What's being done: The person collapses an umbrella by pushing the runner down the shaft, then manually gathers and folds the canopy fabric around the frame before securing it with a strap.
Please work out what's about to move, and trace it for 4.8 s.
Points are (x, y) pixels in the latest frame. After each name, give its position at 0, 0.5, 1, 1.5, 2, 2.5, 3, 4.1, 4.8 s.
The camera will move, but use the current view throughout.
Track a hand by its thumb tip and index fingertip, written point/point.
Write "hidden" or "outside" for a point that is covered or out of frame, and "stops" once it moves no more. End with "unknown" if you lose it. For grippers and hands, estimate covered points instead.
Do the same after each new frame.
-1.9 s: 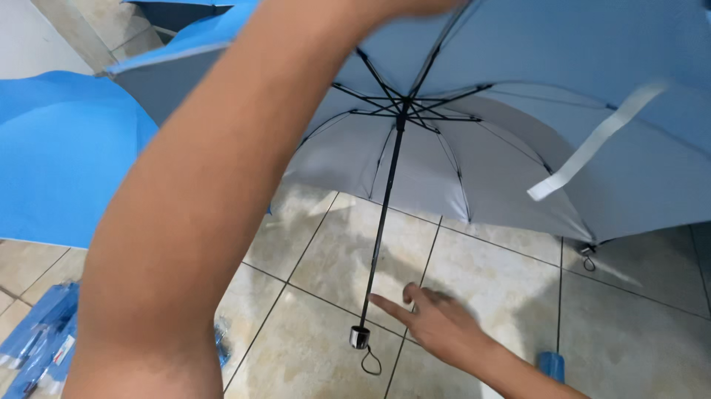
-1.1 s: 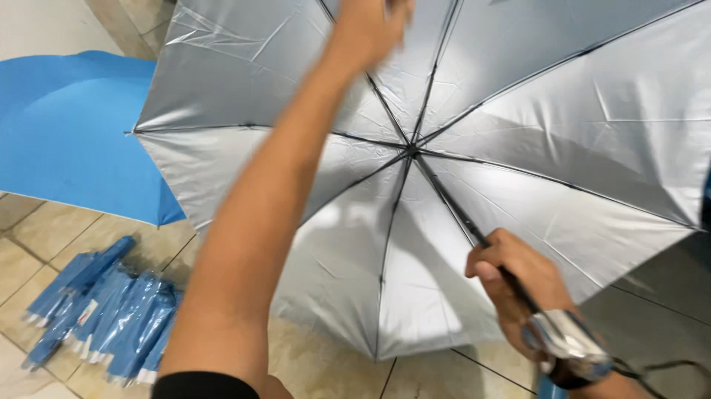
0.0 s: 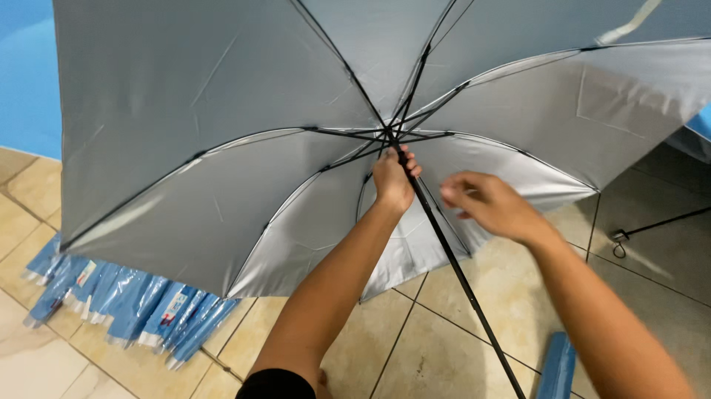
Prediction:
blue umbrella with silver lining: (390, 133) (399, 113) (396, 101) (402, 80) (371, 81) (407, 102) (423, 143) (423, 240) (426, 238)
left hand: (390, 150)/(407, 146) (401, 131)/(413, 127) (392, 132)/(395, 122) (401, 109)/(417, 114) (379, 111)/(397, 116) (412, 126)/(426, 132) (433, 154)/(442, 159) (415, 245)/(408, 242) (425, 259)/(414, 260)
right hand: (443, 191)/(440, 191) (416, 164)/(409, 179) (407, 159)/(403, 171) (409, 139)/(404, 147) (420, 205)/(415, 190) (426, 156)/(421, 153) (446, 162)/(443, 160) (423, 211)/(423, 212) (417, 234)/(424, 220)

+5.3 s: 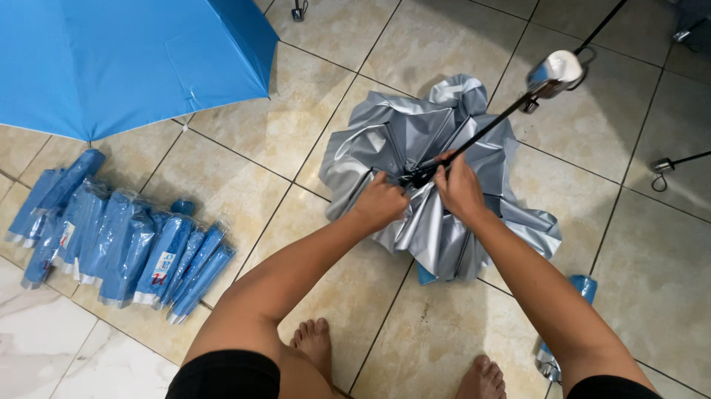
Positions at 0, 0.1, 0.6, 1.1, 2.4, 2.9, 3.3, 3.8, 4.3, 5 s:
blue umbrella with silver lining: (428, 177) (429, 177) (439, 179) (449, 182) (449, 186) (447, 180) (455, 185) (447, 185) stops
left hand: (403, 208)/(400, 205) (390, 204)/(390, 207) (409, 209)/(403, 187) (384, 186)/(390, 178) (409, 207)/(424, 202) (404, 185)/(413, 172) (397, 177)/(388, 171) (396, 188)/(399, 178) (409, 215)/(441, 182) (403, 197)/(415, 189)
right hand: (442, 166)/(444, 158) (446, 162)/(450, 154) (457, 156)/(468, 156) (469, 155)/(480, 153) (457, 161)/(461, 158) (448, 171)/(454, 172) (463, 168)/(472, 166) (451, 177)/(458, 176) (446, 170)/(456, 170) (442, 186)/(448, 184)

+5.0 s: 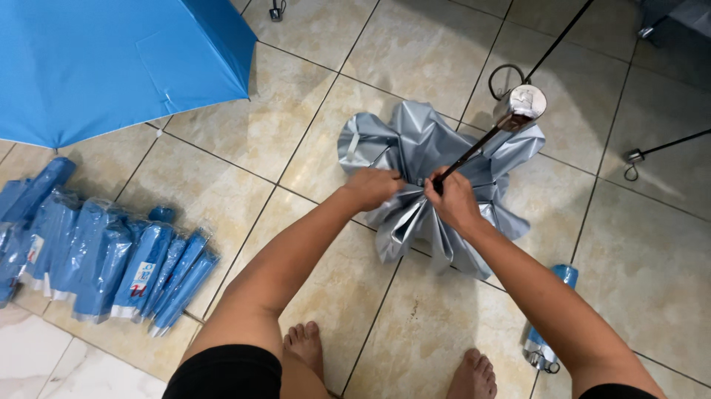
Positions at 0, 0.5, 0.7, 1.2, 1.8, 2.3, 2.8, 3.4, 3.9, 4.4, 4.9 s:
blue umbrella with silver lining: (431, 183) (431, 183) (427, 184) (434, 187) (435, 183) (438, 184) (429, 184) (430, 189) (432, 186) (444, 188) (449, 186)
left hand: (388, 195)/(399, 187) (383, 162)/(367, 156) (383, 175)/(388, 156) (391, 220)/(426, 186) (374, 182)/(377, 168) (345, 173)/(343, 165) (390, 167)/(388, 161) (401, 182)/(370, 152) (368, 169)/(372, 144) (383, 193)/(386, 191) (382, 194)/(400, 194)
right hand: (426, 182)/(432, 180) (438, 180)/(443, 179) (433, 186)/(437, 184) (436, 175)/(442, 173) (437, 175)/(444, 174) (440, 180)/(447, 179) (420, 198)/(429, 195) (432, 201)/(435, 194) (429, 203)/(435, 198) (451, 189)/(458, 184) (454, 188)/(460, 182)

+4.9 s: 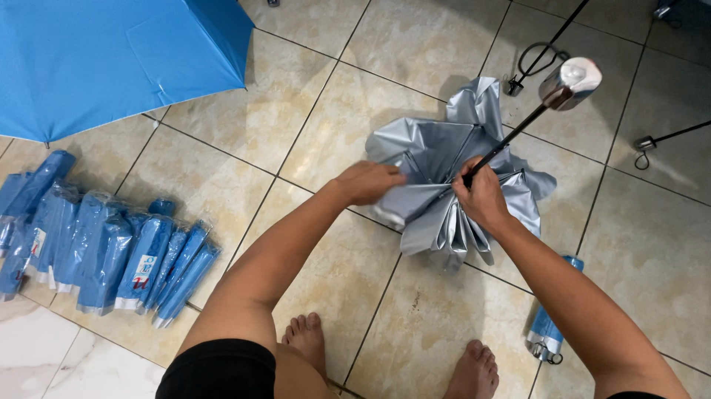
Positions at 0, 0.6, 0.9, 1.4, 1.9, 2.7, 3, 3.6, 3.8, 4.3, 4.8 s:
left hand: (383, 186)/(402, 185) (379, 167)/(393, 166) (376, 182)/(387, 162) (370, 173)/(384, 170) (398, 186)/(410, 162) (408, 209)/(426, 191) (452, 233)/(455, 223) (393, 177)/(397, 175) (402, 177)/(410, 174) (392, 174)/(405, 173) (397, 175)/(398, 174)
right hand: (457, 179)/(463, 173) (466, 176)/(473, 171) (473, 178)/(481, 176) (472, 177)/(480, 178) (459, 182)/(464, 180) (451, 166)/(456, 166) (438, 175)/(455, 177) (465, 177)/(475, 178) (470, 175)/(478, 175) (464, 180)/(473, 180) (470, 176)/(479, 177)

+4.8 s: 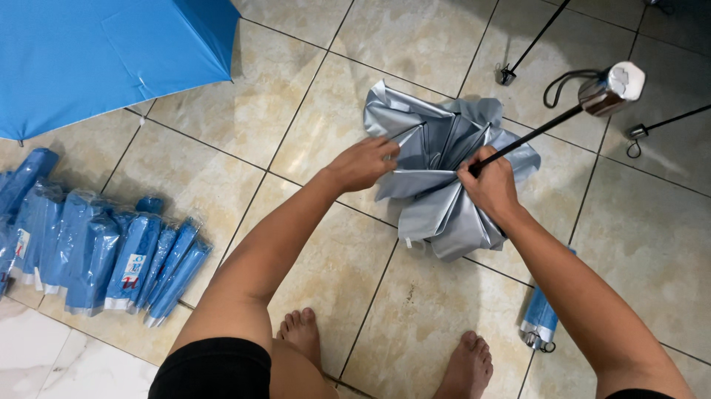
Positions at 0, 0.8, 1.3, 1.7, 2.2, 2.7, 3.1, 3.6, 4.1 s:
blue umbrella with silver lining: (452, 170) (447, 173) (448, 174) (452, 173) (453, 174) (441, 179) stops
left hand: (389, 168)/(390, 167) (409, 197)/(445, 162) (415, 215)/(450, 177) (404, 170)/(374, 146) (367, 168)/(352, 148) (393, 182)/(410, 174) (383, 179)/(394, 160) (381, 163)/(391, 160) (404, 163)/(395, 143)
right hand: (463, 168)/(472, 168) (454, 165)/(457, 155) (454, 165)/(461, 165) (459, 166)/(467, 165) (461, 168)/(470, 167) (442, 178)/(451, 178) (449, 176)/(461, 178) (447, 174)/(460, 177) (444, 176)/(455, 176)

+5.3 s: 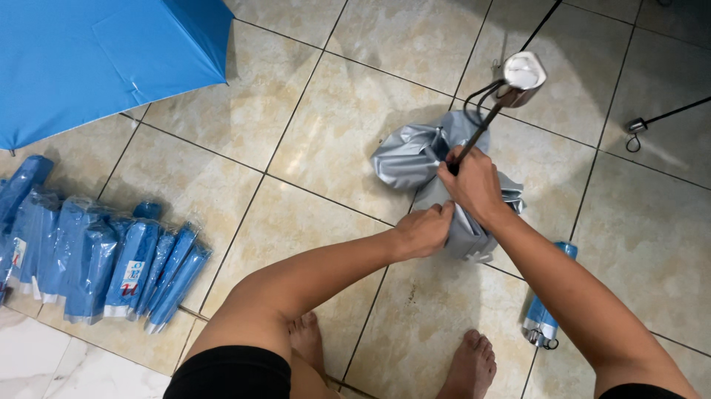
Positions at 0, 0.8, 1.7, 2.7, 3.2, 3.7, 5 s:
left hand: (442, 231)/(448, 204) (406, 185)/(428, 169) (406, 160)/(402, 148) (420, 198)/(431, 167) (444, 223)/(436, 228) (420, 172)/(412, 175) (389, 175)/(412, 170)
right hand: (440, 166)/(451, 164) (444, 177)/(453, 178) (453, 174)/(462, 172) (450, 163)/(459, 157) (457, 156)/(465, 156) (452, 177)/(461, 173) (458, 174)/(466, 173)

